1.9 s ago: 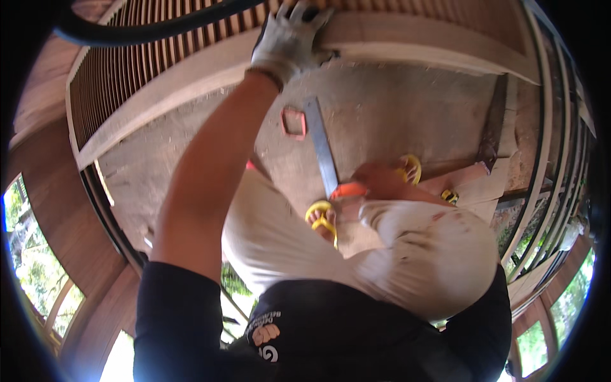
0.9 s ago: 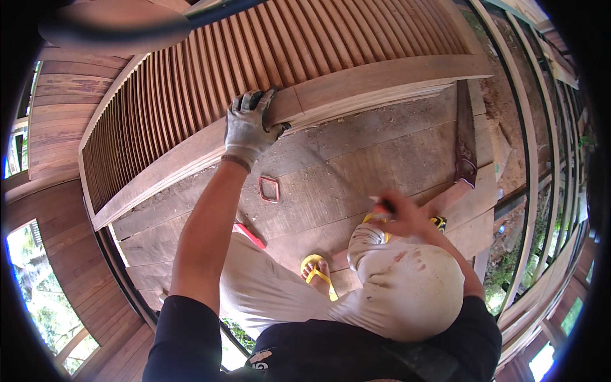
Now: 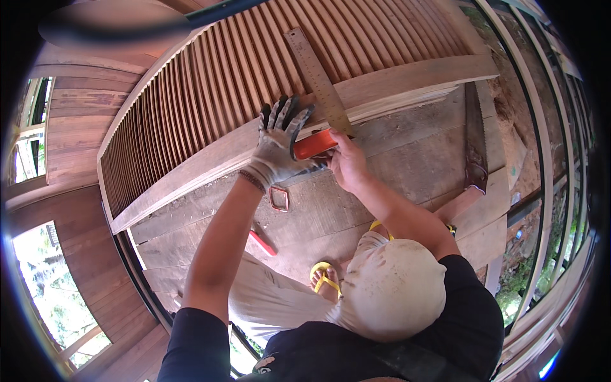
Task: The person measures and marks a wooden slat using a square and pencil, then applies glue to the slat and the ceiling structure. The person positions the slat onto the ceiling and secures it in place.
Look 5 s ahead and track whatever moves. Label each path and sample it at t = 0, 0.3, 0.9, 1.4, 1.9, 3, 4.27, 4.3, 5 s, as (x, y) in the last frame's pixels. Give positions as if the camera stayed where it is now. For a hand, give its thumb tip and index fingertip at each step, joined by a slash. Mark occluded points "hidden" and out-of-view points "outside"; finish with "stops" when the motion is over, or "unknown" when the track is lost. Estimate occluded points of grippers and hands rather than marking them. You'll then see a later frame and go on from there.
metal try square with orange handle: (323, 91) (336, 81) (327, 82) (326, 82) (324, 78) (322, 77) (326, 78) (326, 77) (285, 66)
short dark pencil: (325, 158) (338, 145) (332, 142) (335, 141) (374, 141) (350, 92) hidden hidden hidden
left hand: (316, 163)/(304, 106) (314, 149)/(294, 97) (325, 145)/(320, 105) (328, 144)/(323, 106) (328, 146)/(326, 105) (332, 145)/(329, 103) (333, 148)/(331, 105) (333, 148)/(332, 105) (306, 131)/(297, 106)
right hand: (333, 128)/(323, 130) (346, 120)/(337, 120) (338, 121)/(329, 127) (338, 121)/(328, 126) (361, 141)/(363, 135) (349, 91)/(350, 90) (354, 135)/(353, 138) (349, 133)/(347, 137) (455, 136)/(447, 132)

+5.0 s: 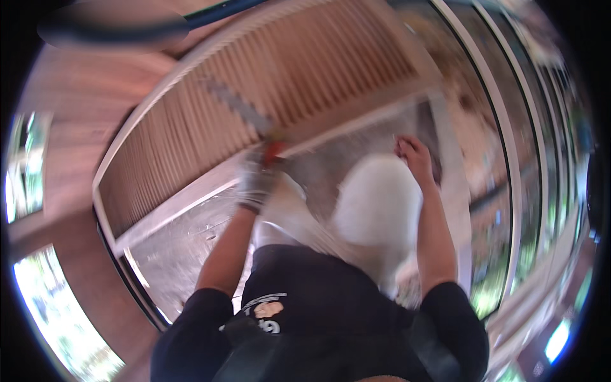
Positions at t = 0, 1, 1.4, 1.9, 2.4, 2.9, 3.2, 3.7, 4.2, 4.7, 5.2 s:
metal try square with orange handle: (254, 117) (205, 141) (205, 141) (206, 142) (253, 128) (282, 118) stops
reddish wooden slat: (400, 207) (400, 207) (388, 293) (465, 223) (439, 137) (349, 92) (349, 75) stops
left hand: (276, 160)/(267, 142) (254, 194)/(247, 176) (272, 196)/(267, 180) (244, 158)/(221, 147) (276, 163)/(262, 144) (299, 166)/(293, 143) (300, 166)/(295, 144) (295, 170)/(292, 152) stops
right hand: (399, 146)/(392, 144) (354, 238)/(367, 234) (362, 255)/(375, 251) (451, 226)/(471, 228) (431, 163)/(455, 150) (368, 111)/(383, 87) (362, 94)/(376, 74) stops

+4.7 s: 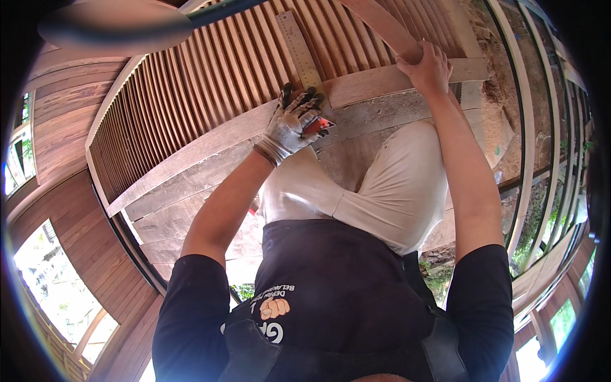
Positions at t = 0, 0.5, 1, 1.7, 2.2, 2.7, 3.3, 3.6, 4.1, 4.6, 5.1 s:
reddish wooden slat: (399, 40) (396, 40) outside (336, 32) (327, 33) (329, 30) (330, 31) (329, 31) (330, 32) (330, 32) (325, 31)
short dark pencil: hidden hidden (398, 3) (369, 51) hidden hidden hidden hidden hidden hidden hidden
right hand: (399, 59)/(421, 40) (398, 60)/(421, 40) (362, 25)/(391, 9) (337, 76)/(364, 52) (322, 71)/(351, 48) stops

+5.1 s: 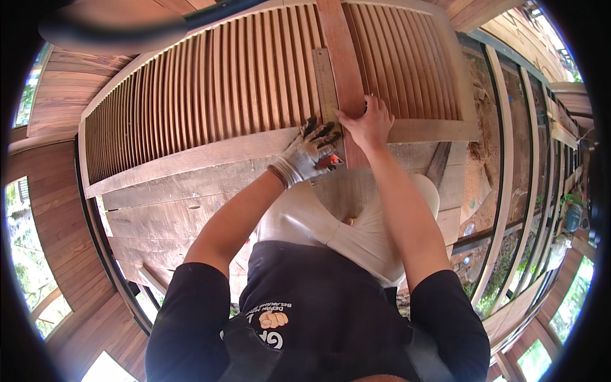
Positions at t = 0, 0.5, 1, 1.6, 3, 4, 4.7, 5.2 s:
reddish wooden slat: (347, 74) (347, 74) (347, 76) (348, 76) (350, 76) (351, 78) (353, 81) (379, 105)
short dark pencil: hidden hidden hidden hidden hidden hidden (376, 94) (343, 200)
left hand: (329, 167)/(329, 150) (329, 162)/(331, 146) (328, 166)/(331, 148) (327, 167)/(331, 148) (328, 168)/(329, 148) (323, 170)/(329, 149) (330, 165)/(320, 130) (327, 168)/(320, 125)
right hand: (341, 114)/(367, 96) (342, 112)/(367, 95) (340, 115)/(367, 98) (341, 112)/(368, 96) (341, 111)/(369, 95) (342, 111)/(370, 94) (344, 110)/(372, 92) (337, 187)/(339, 188)

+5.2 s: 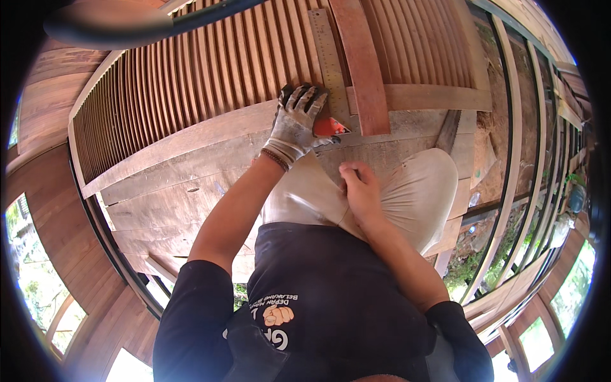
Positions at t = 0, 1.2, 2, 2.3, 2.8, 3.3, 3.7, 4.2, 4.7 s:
short dark pencil: (351, 173) (335, 140) (366, 116) (359, 103) (367, 100) (350, 101) (356, 124) (347, 94) (351, 91)
left hand: (332, 139)/(321, 92) (324, 137)/(325, 94) (328, 144)/(326, 99) (332, 144)/(330, 99) (332, 144)/(332, 107) (333, 143)/(333, 105) (332, 143)/(332, 106) (333, 141)/(334, 100) (331, 137)/(333, 96)
right hand: (344, 159)/(346, 159) (342, 128)/(335, 134) (365, 120)/(367, 112) (355, 104)/(358, 98) (367, 104)/(369, 99) (350, 103)/(353, 99) (358, 126)/(358, 121) (353, 100)/(351, 89) (355, 102)/(352, 91)

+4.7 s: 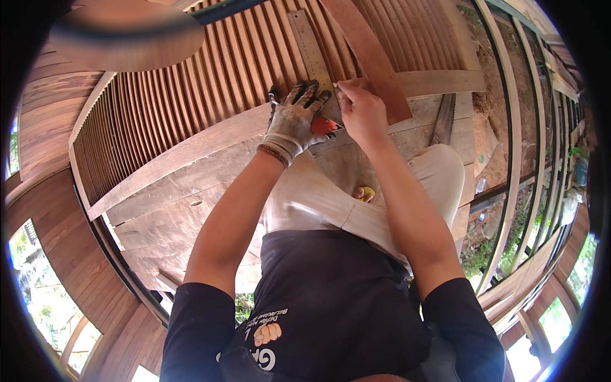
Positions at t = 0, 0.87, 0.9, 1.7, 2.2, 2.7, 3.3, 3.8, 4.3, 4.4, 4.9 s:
reddish wooden slat: (368, 50) (331, 30) (328, 31) (326, 25) stops
short dark pencil: (339, 88) (371, 68) (370, 68) (364, 63) (363, 62) (364, 62) (363, 61) (365, 61) (369, 61) (370, 59) (377, 53)
right hand: (345, 98)/(340, 87) (340, 91)/(363, 77) (339, 91)/(362, 76) (336, 86)/(359, 67) (334, 86)/(359, 67) (335, 85)/(361, 66) (336, 85)/(361, 67) (340, 82)/(363, 66) (349, 73)/(365, 62) (351, 73)/(366, 61) (366, 72)/(369, 54)

